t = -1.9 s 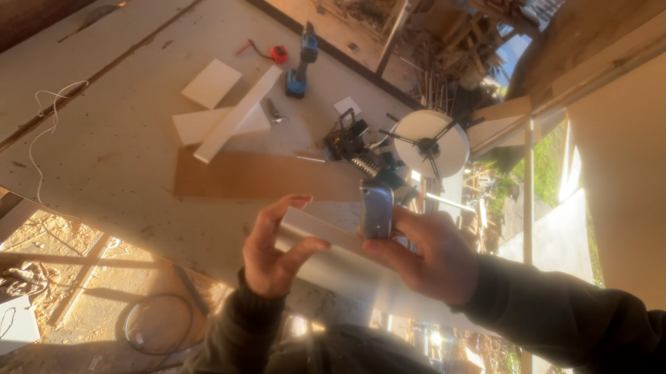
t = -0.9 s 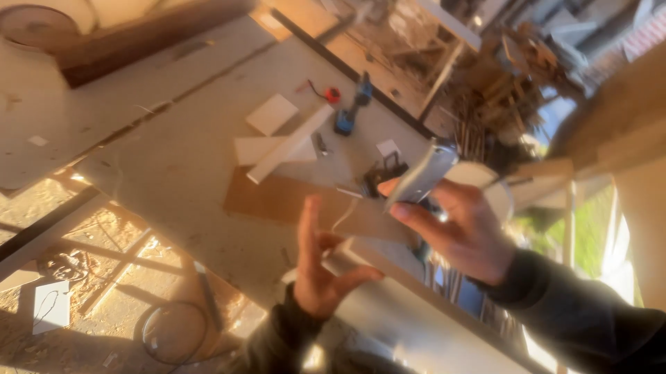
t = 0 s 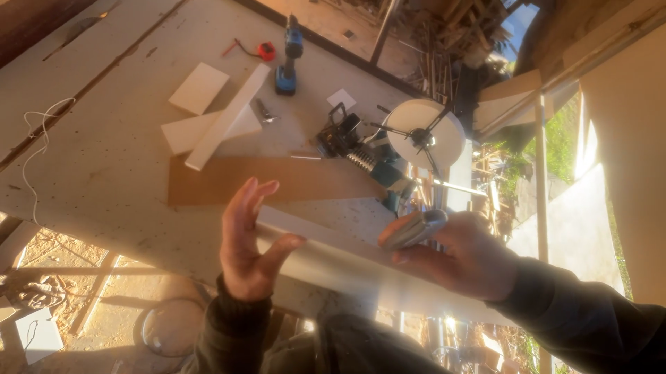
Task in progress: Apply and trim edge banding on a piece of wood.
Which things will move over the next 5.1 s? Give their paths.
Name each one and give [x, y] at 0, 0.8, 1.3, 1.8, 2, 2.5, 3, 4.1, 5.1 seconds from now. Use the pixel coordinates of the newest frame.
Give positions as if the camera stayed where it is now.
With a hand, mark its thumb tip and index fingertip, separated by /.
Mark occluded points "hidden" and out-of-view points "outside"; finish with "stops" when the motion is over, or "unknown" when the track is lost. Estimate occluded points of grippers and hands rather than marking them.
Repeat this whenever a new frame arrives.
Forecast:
white laminated wood panel: [369, 270] [352, 288] [345, 285] [373, 275] [379, 257] [415, 274] [528, 285] [531, 297] [380, 281]
silver utility knife: [413, 230] [335, 194] [252, 140] [445, 170] [503, 191] [646, 272] outside [652, 301] [583, 289]
left hand: [300, 242]/[251, 183] [305, 244]/[242, 177] [303, 236]/[210, 177] [330, 243]/[306, 207] [361, 250]/[342, 218] [420, 285]/[411, 253] [569, 325]/[561, 296] [601, 327]/[584, 297] [313, 250]/[301, 210]
right hand: [399, 259]/[390, 245] [325, 232]/[318, 215] [250, 194]/[241, 180] [417, 206]/[405, 189] [483, 227]/[471, 208] [615, 282]/[608, 267] [650, 331]/[642, 320] [640, 323]/[626, 318] [579, 319]/[566, 317]

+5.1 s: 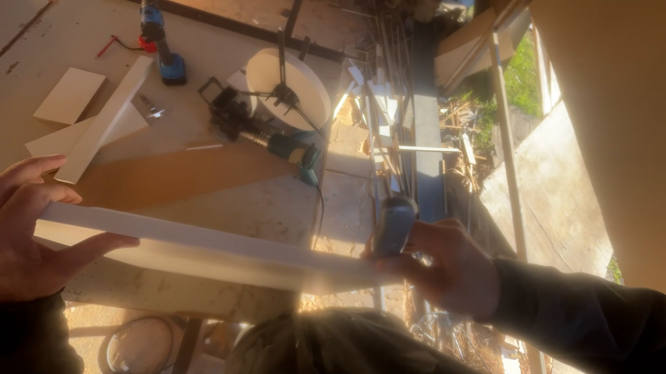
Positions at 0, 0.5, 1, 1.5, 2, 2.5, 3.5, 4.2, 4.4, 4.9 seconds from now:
white laminated wood panel: [229, 260] [218, 256] [205, 251] [236, 259] [223, 271] [179, 278] [183, 249] [230, 210] [245, 209] [271, 216]
silver utility knife: [392, 226] [412, 246] [408, 258] [377, 248] [321, 217] [205, 201] [282, 151] [457, 219] [466, 220] [480, 228]
left hand: [127, 240]/[77, 201] [130, 237]/[84, 191] [117, 235]/[80, 196] [149, 244]/[111, 206] [194, 247]/[132, 211] [181, 265]/[103, 191] [199, 256]/[164, 219] [390, 247]/[372, 231] [420, 249]/[407, 238] [456, 268]/[437, 248]
right hand: [386, 262]/[376, 262] [397, 277]/[391, 276] [399, 280]/[389, 276] [378, 280]/[366, 271] [323, 261]/[320, 247] [208, 246]/[213, 234] [268, 206]/[261, 191] [441, 240]/[431, 233] [452, 246]/[441, 238] [459, 250]/[446, 241]

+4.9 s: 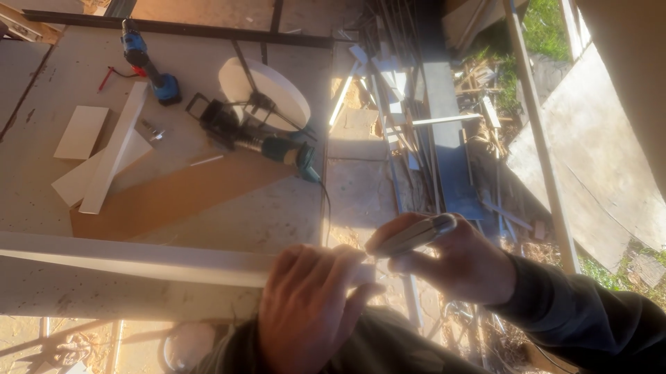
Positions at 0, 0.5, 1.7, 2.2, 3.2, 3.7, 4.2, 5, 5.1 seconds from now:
white laminated wood panel: [172, 262] [164, 269] [173, 264] [169, 266] [164, 275] [153, 274] [120, 276] [188, 269] [185, 266]
silver utility knife: [414, 236] [448, 229] [416, 244] [408, 242] [392, 246] [344, 247] [346, 240] [322, 245] [316, 244]
left hand: [381, 285]/[361, 266] [366, 266]/[365, 257] [322, 274]/[292, 245] [324, 278]/[291, 246] [332, 287]/[296, 269] [335, 287]/[299, 250] [251, 284]/[199, 237] [35, 227]/[60, 193] [53, 241]/[61, 201]
right hand: [394, 261]/[380, 253] [408, 263]/[396, 252] [392, 270]/[378, 263] [386, 268]/[377, 263] [379, 280]/[375, 275] [347, 271]/[343, 267] [344, 270]/[340, 267] [318, 280]/[317, 274] [309, 279]/[307, 273]

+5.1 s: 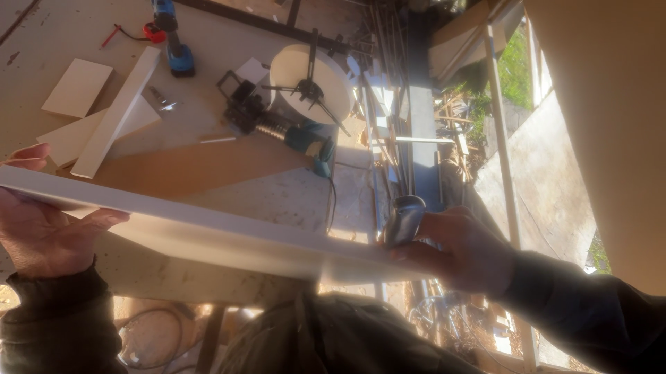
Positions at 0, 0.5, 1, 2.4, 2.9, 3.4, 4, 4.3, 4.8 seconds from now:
white laminated wood panel: [224, 237] [239, 240] [223, 234] [252, 248] [241, 265] [225, 277] [217, 283] [205, 286] [197, 284]
silver utility knife: [404, 221] [350, 219] [434, 234] [341, 212] [335, 222] [219, 194] [154, 179] [215, 190] [93, 162]
left hand: [93, 191]/[97, 150] [147, 220]/[53, 171] [145, 210]/[80, 157] [162, 223]/[71, 170] [154, 234]/[58, 171] [158, 240]/[55, 177] [155, 238]/[42, 179] [154, 241]/[39, 179] [166, 245]/[40, 178]
right hand: [399, 253]/[388, 249] [359, 247]/[356, 248] [427, 254]/[415, 253] [344, 244]/[338, 237] [326, 257]/[319, 249] [223, 235]/[215, 222] [162, 221]/[162, 209] [215, 237]/[214, 226] [114, 209]/[121, 201]

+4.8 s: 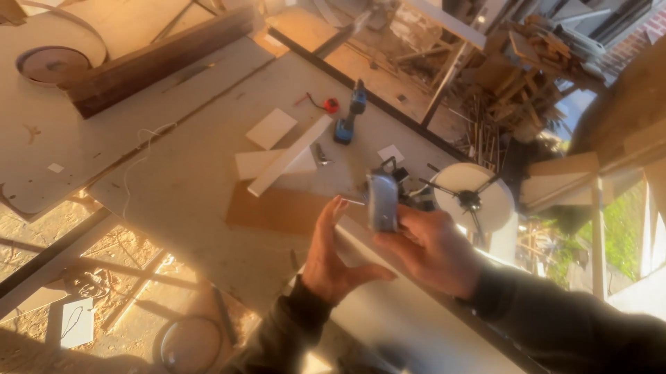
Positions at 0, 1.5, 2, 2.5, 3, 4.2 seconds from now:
white laminated wood panel: [421, 327] [527, 338] [665, 356] outside outside [506, 328]
silver utility knife: [382, 203] outside outside outside outside outside
left hand: [387, 281]/[338, 198] [563, 370]/[552, 322] outside outside outside outside/[590, 357]
right hand: [384, 241]/[382, 236] [654, 281]/[628, 262] outside outside outside outside

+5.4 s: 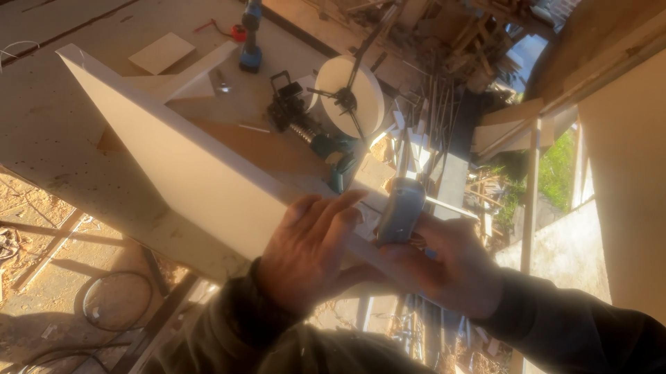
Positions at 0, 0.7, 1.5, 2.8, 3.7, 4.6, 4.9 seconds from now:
white laminated wood panel: [213, 187] [229, 190] [203, 198] [131, 167] [301, 172] [254, 193] [254, 191]
silver utility knife: [400, 213] [383, 202] [290, 159] [166, 22] [472, 204] [501, 320] [505, 305]
left hand: [380, 274]/[354, 213] [316, 241]/[275, 184] [202, 181]/[158, 106] [132, 149]/[57, 67] [421, 287]/[423, 260] [408, 306]/[401, 274] [414, 294]/[404, 273]
right hand: [389, 255]/[383, 239] [370, 243]/[363, 229] [278, 197]/[275, 185] [154, 64]/[157, 64] [439, 227]/[437, 208] [448, 319]/[452, 297] [450, 309]/[450, 289]

